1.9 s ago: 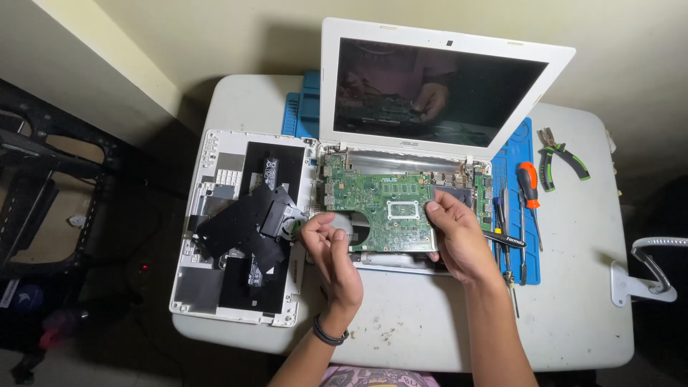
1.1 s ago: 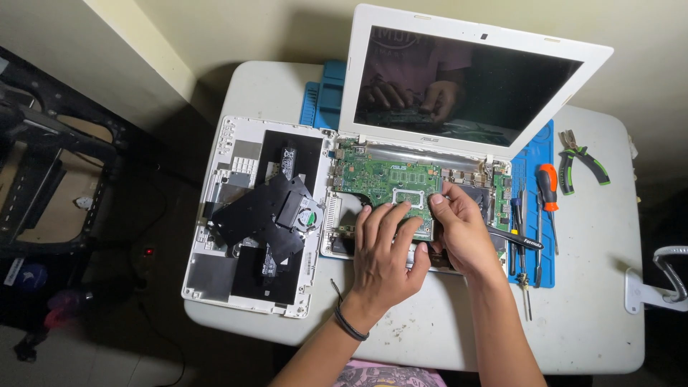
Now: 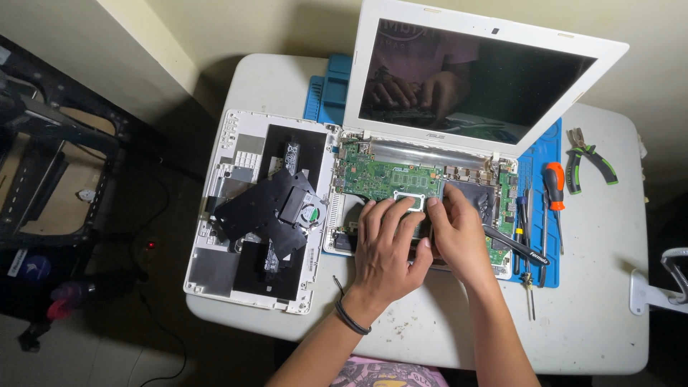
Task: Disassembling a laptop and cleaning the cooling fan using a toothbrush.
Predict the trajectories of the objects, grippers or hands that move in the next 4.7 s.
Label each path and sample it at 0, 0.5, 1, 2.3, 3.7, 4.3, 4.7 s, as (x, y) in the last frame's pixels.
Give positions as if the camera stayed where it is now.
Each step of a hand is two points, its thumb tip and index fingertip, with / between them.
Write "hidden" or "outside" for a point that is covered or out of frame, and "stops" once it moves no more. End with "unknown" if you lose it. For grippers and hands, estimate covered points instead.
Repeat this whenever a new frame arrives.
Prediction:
left hand: (426, 241)/(423, 215) (425, 240)/(423, 216) (424, 240)/(423, 217) (422, 236)/(421, 217) (413, 218)/(399, 181) (420, 244)/(415, 209) (421, 244)/(416, 208)
right hand: (432, 207)/(434, 196) (434, 200)/(433, 187) (438, 198)/(433, 191) (428, 205)/(441, 192) (469, 214)/(463, 195) (449, 227)/(435, 215) (451, 230)/(435, 216)

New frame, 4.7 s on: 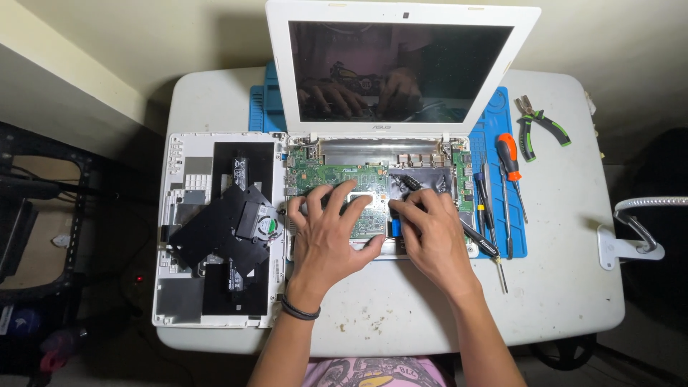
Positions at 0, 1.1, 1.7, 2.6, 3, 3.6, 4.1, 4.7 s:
black and white toothbrush: (453, 218) (453, 218) (439, 207) (475, 200) (474, 202) (475, 203) (472, 206) (466, 195)
left hand: (379, 237)/(368, 202) (379, 235)/(367, 203) (379, 234)/(366, 203) (380, 236)/(369, 213) (389, 245)/(380, 223) (388, 257)/(378, 256) (384, 256)/(377, 257) (380, 248)/(373, 255)
right hand: (407, 218)/(390, 207) (409, 220)/(391, 205) (429, 210)/(410, 202) (476, 205)/(479, 195) (473, 205)/(479, 195) (477, 207)/(483, 197) (474, 208)/(483, 195) (458, 206)/(462, 198)

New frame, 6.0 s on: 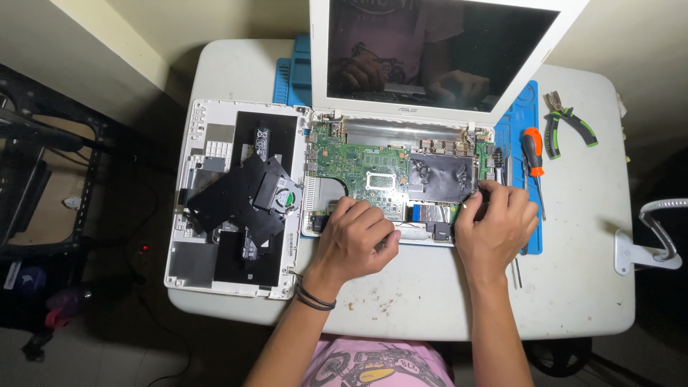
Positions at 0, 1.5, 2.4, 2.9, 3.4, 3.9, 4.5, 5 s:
small black cooling fan: (277, 195) (277, 195) (305, 183) (280, 189) (267, 198) (276, 197) (287, 203) (318, 188)
left hand: (393, 228)/(386, 237) (394, 229)/(394, 196) (321, 198)/(307, 164) (297, 203)/(273, 163) (290, 208)/(250, 170) (302, 211)/(266, 175) (261, 211)/(276, 175) (315, 201)/(300, 169)
right hand: (479, 197)/(483, 189) (334, 176)/(329, 175) (336, 193)/(334, 180) (306, 192)/(300, 178) (311, 196)/(303, 170) (301, 209)/(298, 193) (313, 206)/(314, 201) (346, 184)/(341, 184)

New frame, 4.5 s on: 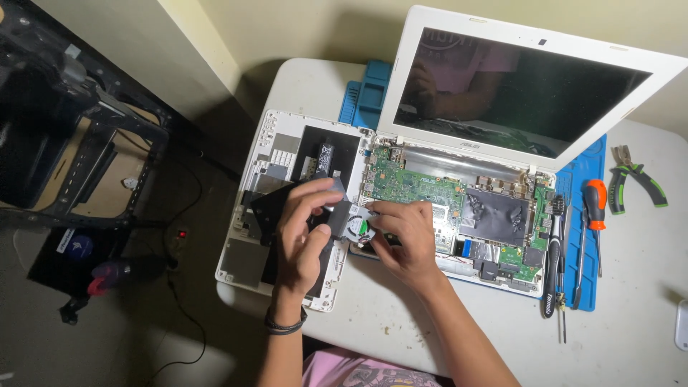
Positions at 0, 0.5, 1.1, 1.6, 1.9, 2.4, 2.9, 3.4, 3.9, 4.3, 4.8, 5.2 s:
black and white toothbrush: (554, 256) (554, 256) (554, 256) (554, 256) (554, 256) (554, 256) (554, 256) (569, 236) (556, 215) (514, 204) (509, 214) (513, 206)
small black cooling fan: (351, 223) (378, 211) (400, 212) (415, 216) (421, 215) (424, 212) (474, 153) (465, 160) (459, 171) (471, 172) (472, 171) (462, 175)
left hand: (325, 226)/(342, 194) (372, 222)/(361, 190) (391, 228)/(392, 195) (411, 223)/(413, 208) (412, 222)/(411, 211) (416, 217)/(416, 211) (469, 158)/(470, 154) (460, 164)/(457, 163) (452, 176)/(452, 173) (465, 178)/(462, 177) stops
right hand: (368, 226)/(371, 222) (402, 209)/(400, 209) (409, 209)/(416, 212) (424, 221)/(430, 218) (436, 223)/(440, 218) (510, 247)/(517, 239) (504, 247)/(506, 239) (568, 247)/(578, 243) (552, 229)/(563, 218) (532, 220)/(525, 204) (523, 230)/(514, 218) (523, 217)/(519, 215)

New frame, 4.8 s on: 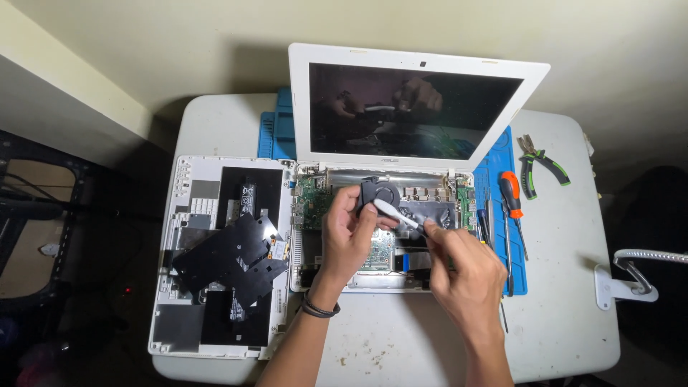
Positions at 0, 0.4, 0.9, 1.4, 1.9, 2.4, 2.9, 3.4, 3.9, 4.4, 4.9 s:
black and white toothbrush: (424, 229) (424, 222) (420, 223) (436, 215) (412, 192) (418, 202) (417, 212) (418, 232) (429, 234) (427, 240) (422, 246)
small black cooling fan: (380, 196) (372, 201) (378, 203) (372, 200) (369, 197) (355, 189) (377, 196) (382, 200) (389, 204) (390, 207) (391, 211)
left hand: (374, 206)/(375, 197) (377, 207)/(374, 197) (383, 210)/(382, 197) (372, 207)/(372, 193) (380, 208)/(376, 188) (369, 205)/(360, 189) (379, 213)/(367, 181) (377, 209)/(379, 191) (381, 215)/(384, 198) (385, 215)/(381, 186) (377, 213)/(380, 202)
right hand: (437, 243)/(427, 233) (434, 231)/(430, 230) (431, 231)/(427, 232) (446, 229)/(442, 216) (398, 197)/(401, 185) (420, 201)/(418, 195) (394, 203)/(396, 191) (397, 208)/(400, 199) (407, 206)/(411, 201) (405, 211)/(406, 207) (391, 220)/(403, 205)

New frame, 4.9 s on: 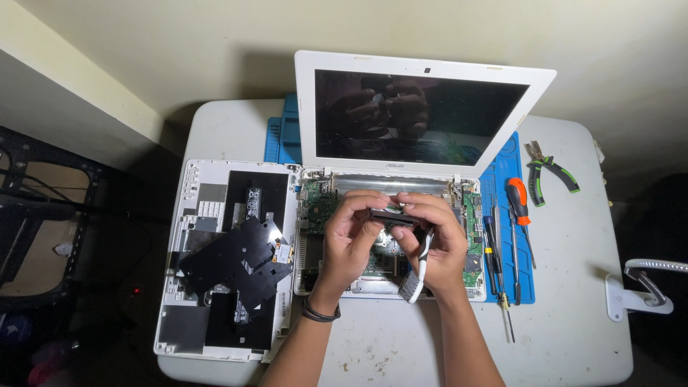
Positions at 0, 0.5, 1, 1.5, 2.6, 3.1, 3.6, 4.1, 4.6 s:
black and white toothbrush: (425, 252) (441, 256) (444, 246) (451, 238) (418, 214) (415, 204) (422, 204) (429, 200) (436, 198)
small black cooling fan: (393, 216) (392, 211) (384, 218) (380, 214) (369, 202) (366, 193) stops
left hand: (379, 218)/(383, 207) (376, 211)/(385, 195) (399, 251)/(391, 195) (379, 234)/(396, 198) (367, 208)/(365, 192) (374, 198)/(377, 186) (367, 201)/(369, 186) (370, 202)/(367, 183) (368, 202)/(365, 180)
right hand: (393, 225)/(406, 210) (415, 220)/(412, 214) (426, 208)/(426, 206) (444, 200)/(444, 200) (431, 211)/(423, 212) (427, 202)/(416, 201) (439, 203)/(428, 204) (443, 199)/(432, 198) (451, 199)/(440, 196)

